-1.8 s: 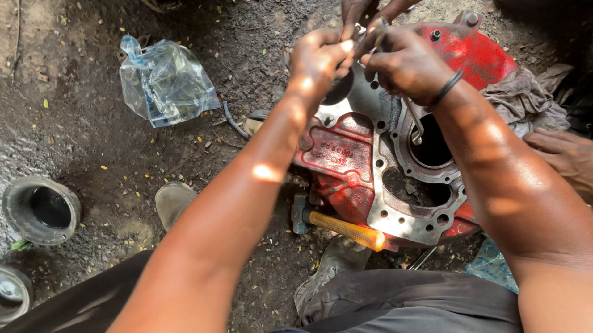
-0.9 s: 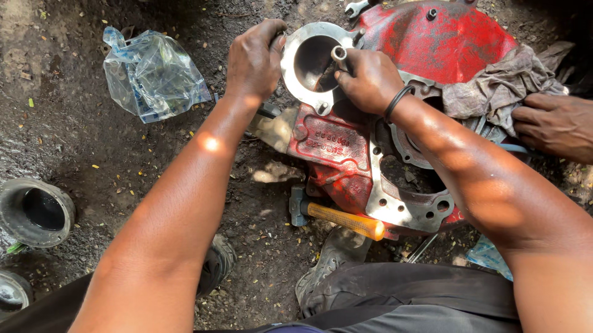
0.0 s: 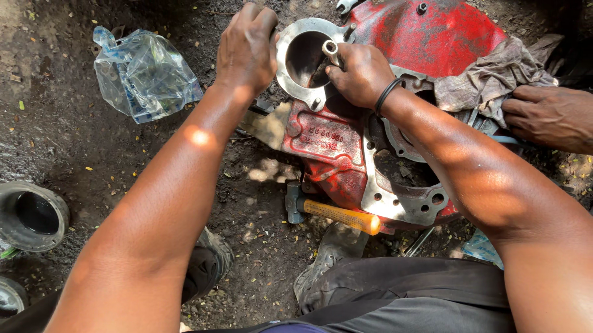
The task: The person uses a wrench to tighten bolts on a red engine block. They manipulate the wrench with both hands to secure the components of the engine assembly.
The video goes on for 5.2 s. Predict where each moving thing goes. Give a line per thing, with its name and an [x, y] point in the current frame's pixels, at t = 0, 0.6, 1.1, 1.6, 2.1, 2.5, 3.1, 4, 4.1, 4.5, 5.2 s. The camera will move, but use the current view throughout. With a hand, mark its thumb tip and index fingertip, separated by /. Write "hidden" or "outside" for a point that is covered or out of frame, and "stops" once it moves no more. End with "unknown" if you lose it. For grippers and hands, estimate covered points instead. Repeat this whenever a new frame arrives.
left hand: [277, 34]/[270, 28] [275, 35]/[264, 26] [274, 35]/[271, 28] [272, 35]/[272, 24] [276, 35]/[272, 27] [272, 39]/[275, 24] [275, 31]/[268, 26] [261, 18]/[266, 22] [265, 17]/[268, 22] [271, 20]/[264, 10] [277, 32]/[280, 21]

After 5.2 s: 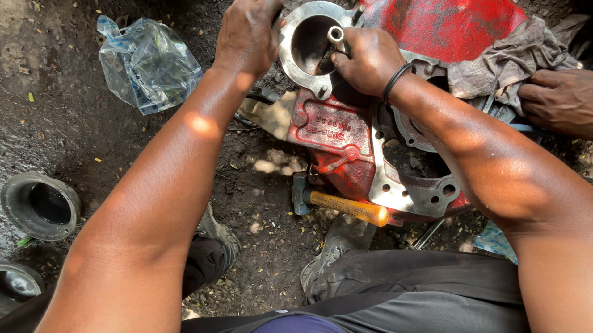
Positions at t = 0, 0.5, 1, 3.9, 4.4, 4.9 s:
L-shaped steel socket wrench: [339, 42] [338, 40] [338, 38] [399, 102] stops
small steel nut on stud: hidden hidden hidden [278, 32] [297, 30] [293, 36]
left hand: [281, 17]/[284, 6] [281, 21]/[284, 8] [283, 15]/[278, 1] [289, 72]/[271, 34] [295, 69]/[280, 27] [277, 53]/[283, 27]

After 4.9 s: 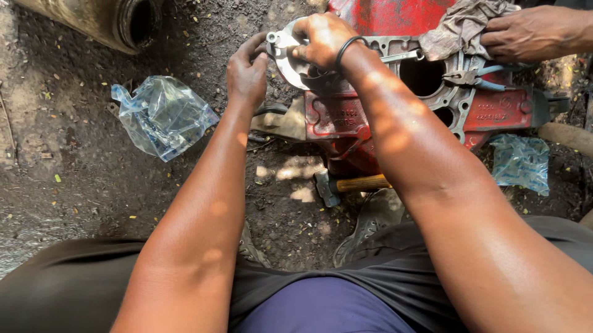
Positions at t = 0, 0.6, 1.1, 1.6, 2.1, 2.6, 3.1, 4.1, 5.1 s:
silver open-end wrench: [294, 43] [291, 47] [291, 61] [264, 88] [310, 44] [299, 31] [294, 49] [277, 74] [296, 56]
left hand: [263, 55]/[262, 34] [267, 38]/[267, 33] [276, 33]/[270, 38] [271, 24]/[272, 38] [272, 30]/[270, 34] [268, 32]/[267, 32] [270, 33]/[268, 36] [272, 38]/[273, 39] [264, 28]/[265, 37]
right hand: [294, 52]/[298, 38] [286, 54]/[294, 46] [291, 71]/[301, 68] [257, 92]/[257, 85] [323, 55]/[315, 45] [312, 35]/[302, 29] [295, 64]/[292, 46] [267, 86]/[268, 82] [293, 66]/[300, 64]

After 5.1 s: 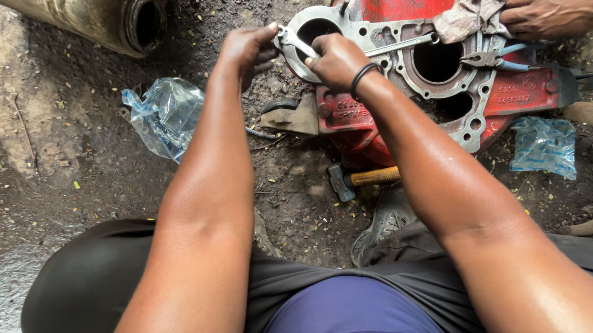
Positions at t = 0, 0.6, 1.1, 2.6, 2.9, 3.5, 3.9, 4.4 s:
silver open-end wrench: [309, 52] [314, 51] [303, 63] [258, 75] [232, 46] [237, 16] [286, 16] [305, 29]
small steel nut on stud: [280, 33] [282, 36] [281, 36] [268, 38] [270, 39] [269, 46] [268, 35] [272, 26]
left hand: [275, 27]/[276, 36] [277, 27]/[280, 45] [275, 29]/[279, 44] [259, 86]/[256, 95] [221, 45]/[208, 42] outside outside [357, 14]/[357, 8]
right hand: [306, 62]/[313, 60] [314, 61]/[322, 58] [301, 68]/[312, 69] [269, 45]/[281, 45] [307, 44]/[323, 26] [307, 59]/[318, 37] [310, 58]/[321, 42] [315, 66]/[317, 53]

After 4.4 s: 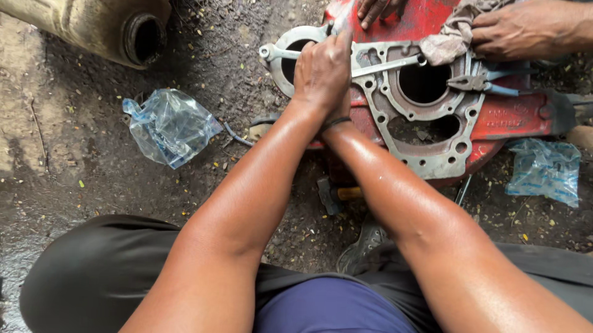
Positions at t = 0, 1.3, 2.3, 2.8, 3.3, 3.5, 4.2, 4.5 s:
silver open-end wrench: [296, 56] [247, 75] [254, 85] [255, 84] [255, 85] [246, 81] [244, 74] [237, 48]
left hand: [344, 44]/[345, 38] [226, 78]/[229, 76] [237, 97]/[239, 94] [237, 99]/[239, 95] [241, 101]/[244, 91] [229, 91]/[231, 83] [207, 81]/[213, 74] [188, 12]/[197, 11]
right hand: [309, 85]/[312, 73] [310, 77]/[313, 60] [311, 77]/[313, 62] [310, 76]/[312, 64] [308, 77]/[311, 65] [308, 78]/[310, 64] [308, 76]/[312, 59] [307, 79]/[309, 67]

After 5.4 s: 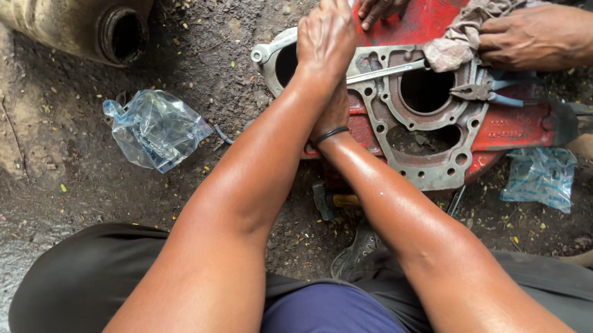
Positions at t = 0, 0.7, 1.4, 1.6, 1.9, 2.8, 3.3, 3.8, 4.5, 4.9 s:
silver open-end wrench: [288, 39] [290, 75] [287, 85] [275, 91] [271, 87] [281, 83] [277, 74] [282, 77] [246, 79] [247, 76]
small steel nut on stud: [257, 56] [255, 66] [265, 62] [266, 61] [269, 60] [271, 49] [273, 53] stops
left hand: [341, 16]/[337, 13] [334, 88]/[332, 68] [315, 113]/[318, 94] [286, 130]/[291, 118] [289, 116]/[286, 116] [286, 89]/[291, 91] [281, 92]/[277, 93] [294, 110]/[278, 99] [248, 87]/[221, 90] [220, 72]/[231, 80]
right hand: [302, 92]/[308, 74] [303, 94]/[306, 72] [306, 87]/[308, 67] [309, 86]/[307, 68] [309, 82]/[308, 70] [276, 66]/[276, 64] [298, 52]/[304, 51] [312, 63]/[318, 54] [311, 62]/[316, 55] [310, 64]/[314, 59]

